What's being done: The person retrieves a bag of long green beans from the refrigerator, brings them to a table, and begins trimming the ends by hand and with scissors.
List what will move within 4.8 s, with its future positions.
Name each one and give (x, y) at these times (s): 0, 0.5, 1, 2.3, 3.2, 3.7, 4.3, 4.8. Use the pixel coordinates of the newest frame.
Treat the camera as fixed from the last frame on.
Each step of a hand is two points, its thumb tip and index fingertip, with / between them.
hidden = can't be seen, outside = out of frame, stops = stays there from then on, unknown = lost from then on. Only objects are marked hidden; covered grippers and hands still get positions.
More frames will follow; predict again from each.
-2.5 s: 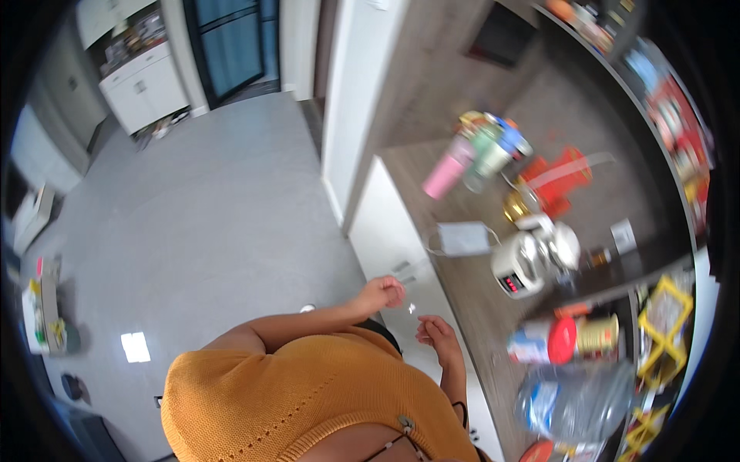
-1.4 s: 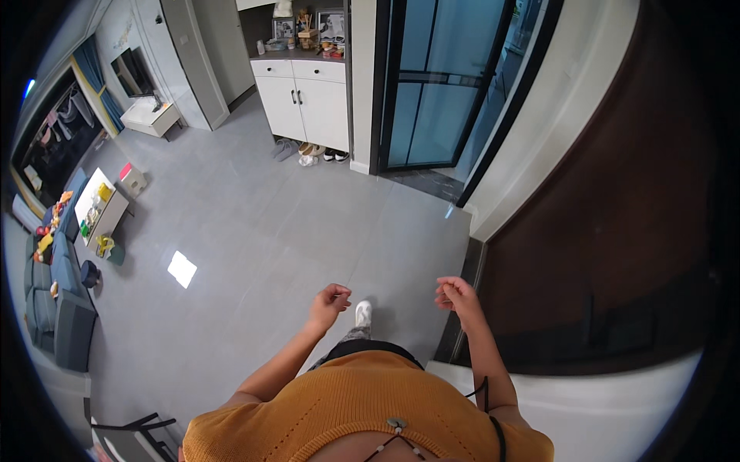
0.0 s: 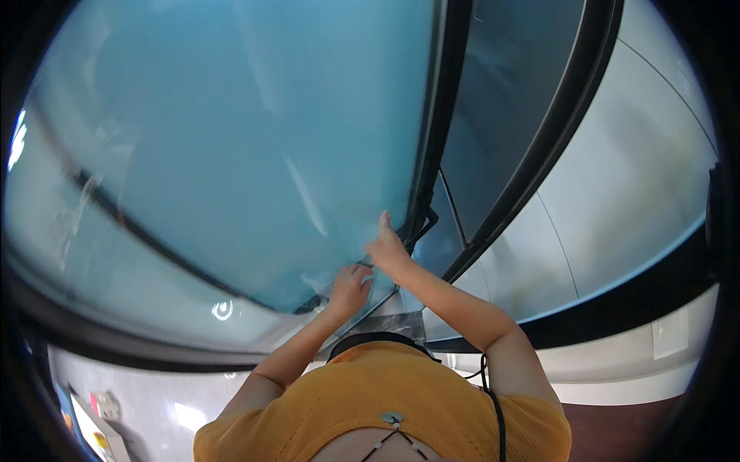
black-framed glass door: (254, 179) (218, 184) (180, 243) hidden hidden (262, 214) stops
black scissors: hidden hidden hidden (240, 49) (240, 49) (236, 53) (254, 40) (301, 57)
left hand: (368, 280)/(369, 272) (359, 216)/(356, 208) (321, 187)/(314, 197) (277, 74)/(273, 73) (255, 56)/(250, 55) (252, 55)/(247, 53) (262, 54)/(257, 53) (306, 65)/(304, 65)
right hand: (366, 238)/(382, 212) (379, 196)/(374, 199) (344, 140)/(341, 144) (285, 57)/(284, 59) (247, 52)/(244, 51) (235, 55)/(232, 56) (254, 40)/(248, 40) (298, 57)/(299, 60)

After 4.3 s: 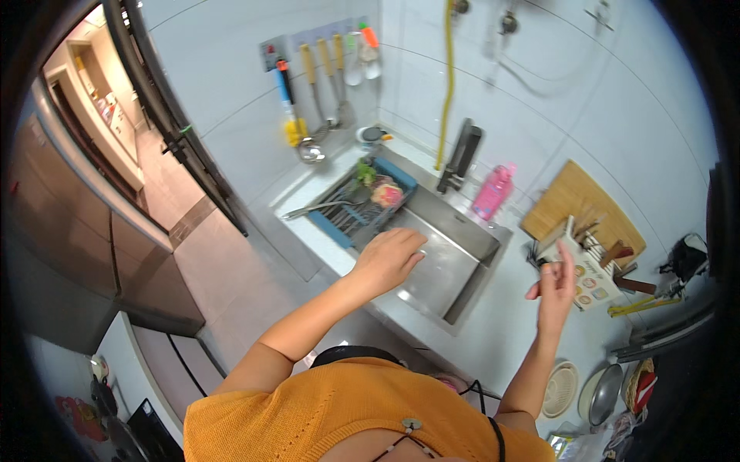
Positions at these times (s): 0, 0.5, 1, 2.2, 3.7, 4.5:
black-framed glass door: (156, 121) (156, 121) (156, 121) (204, 90) (148, 118) (126, 120)
black scissors: (539, 260) (187, 252) (141, 240) (140, 159) (144, 122) (138, 125)
left hand: (420, 257)/(425, 240) (192, 264)/(190, 256) (141, 244)/(142, 246) (142, 162)/(143, 163) (144, 126)/(146, 127) (139, 128)/(141, 128)
right hand: (547, 265)/(557, 241) (194, 251)/(193, 250) (166, 189)/(166, 189) (184, 170)/(188, 168) (160, 157)/(162, 160) (120, 159)/(119, 158)

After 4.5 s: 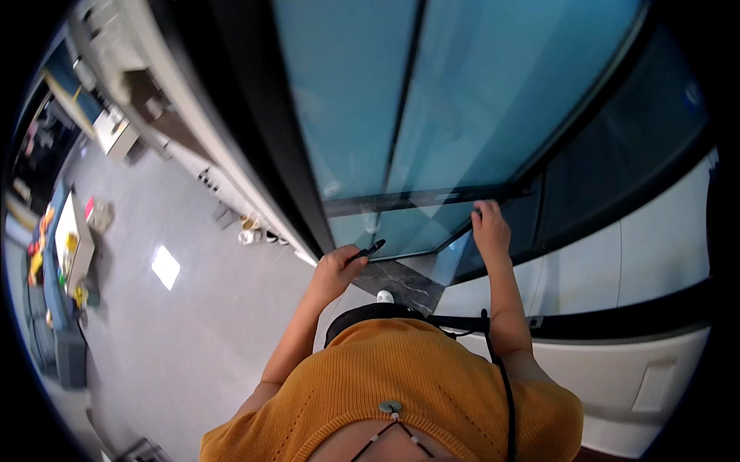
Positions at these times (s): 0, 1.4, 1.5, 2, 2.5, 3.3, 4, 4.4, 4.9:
black-framed glass door: (434, 144) (485, 134) (485, 134) (485, 134) (485, 134) hidden hidden hidden hidden
black scissors: (365, 252) (456, 314) (470, 334) (496, 372) (517, 400) outside hidden hidden hidden
left hand: (364, 262)/(358, 265) (444, 314)/(439, 311) (459, 334)/(454, 332) (485, 371)/(481, 366) (504, 399)/(503, 397) outside unknown
right hand: (476, 214)/(479, 203) (569, 382)/(592, 371) (589, 399)/(610, 387) (624, 409)/(635, 397) outside/(487, 461) outside unknown

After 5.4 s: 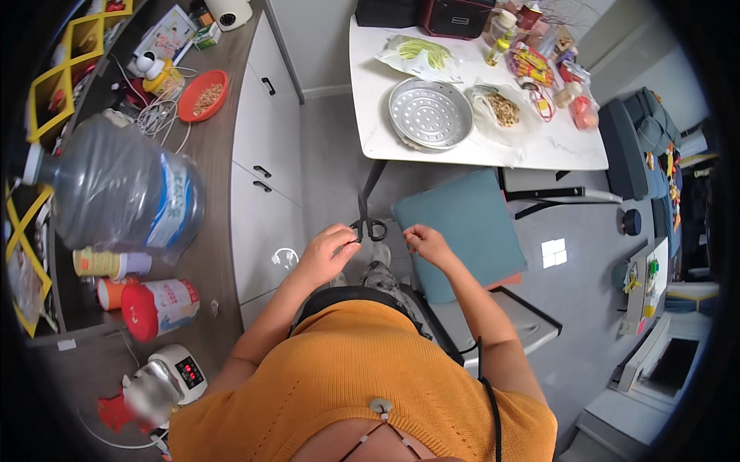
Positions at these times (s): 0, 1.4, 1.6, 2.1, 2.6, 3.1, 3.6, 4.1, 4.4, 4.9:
black scissors: (365, 224) (428, 147) (415, 139) (410, 125) (436, 83) (495, 92) (507, 150) (502, 145) (497, 130) (484, 101)
teal cushion: (465, 231) (491, 267) (499, 283) (499, 313) hidden hidden hidden hidden hidden hidden
left hand: (356, 245)/(352, 240) (412, 160)/(409, 157) (400, 150)/(397, 150) (395, 136)/(392, 133) (422, 97)/(419, 94) (489, 115)/(486, 111) (502, 177)/(500, 170) (499, 174)/(496, 166) (493, 160)/(492, 152) (428, 103)/(426, 98)
right hand: (410, 236)/(407, 234) (470, 239)/(477, 245) (482, 260)/(487, 264) (491, 311)/(498, 311) (492, 286)/(494, 283) (505, 225)/(503, 227) (512, 185)/(507, 188) (511, 153)/(495, 155) (499, 139)/(484, 132) (487, 115)/(484, 102)

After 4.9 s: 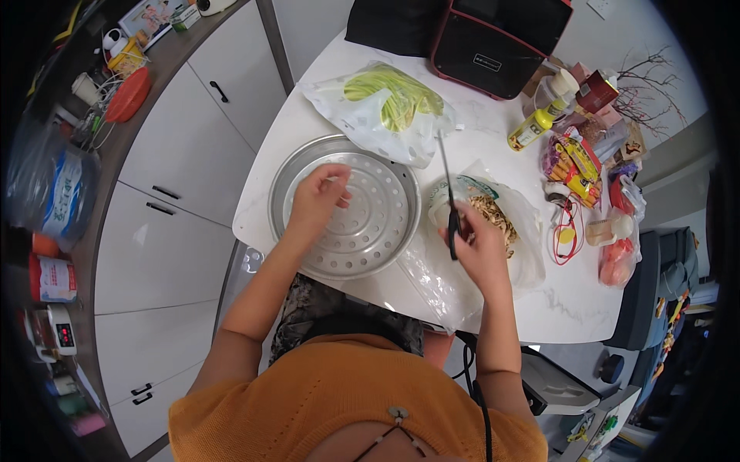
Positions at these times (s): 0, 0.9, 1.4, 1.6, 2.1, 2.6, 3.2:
black scissors: (451, 208) (425, 246) (422, 256) (421, 255) (424, 264) stops
plastic bag of green beans: (384, 109) (384, 107) (393, 108) (392, 117) (386, 135) (381, 128) (377, 125)
left hand: (345, 184)/(350, 174) (348, 129)/(348, 128) (369, 127)/(374, 125) (376, 132)/(382, 131) (376, 162)/(383, 157) (377, 161)/(385, 158) (378, 163)/(380, 167)
right hand: (445, 235)/(454, 210) (425, 268)/(434, 238) (421, 277)/(432, 249) (424, 275)/(435, 252) (421, 248)/(428, 235) (395, 173)/(402, 164) (409, 138)/(415, 136)

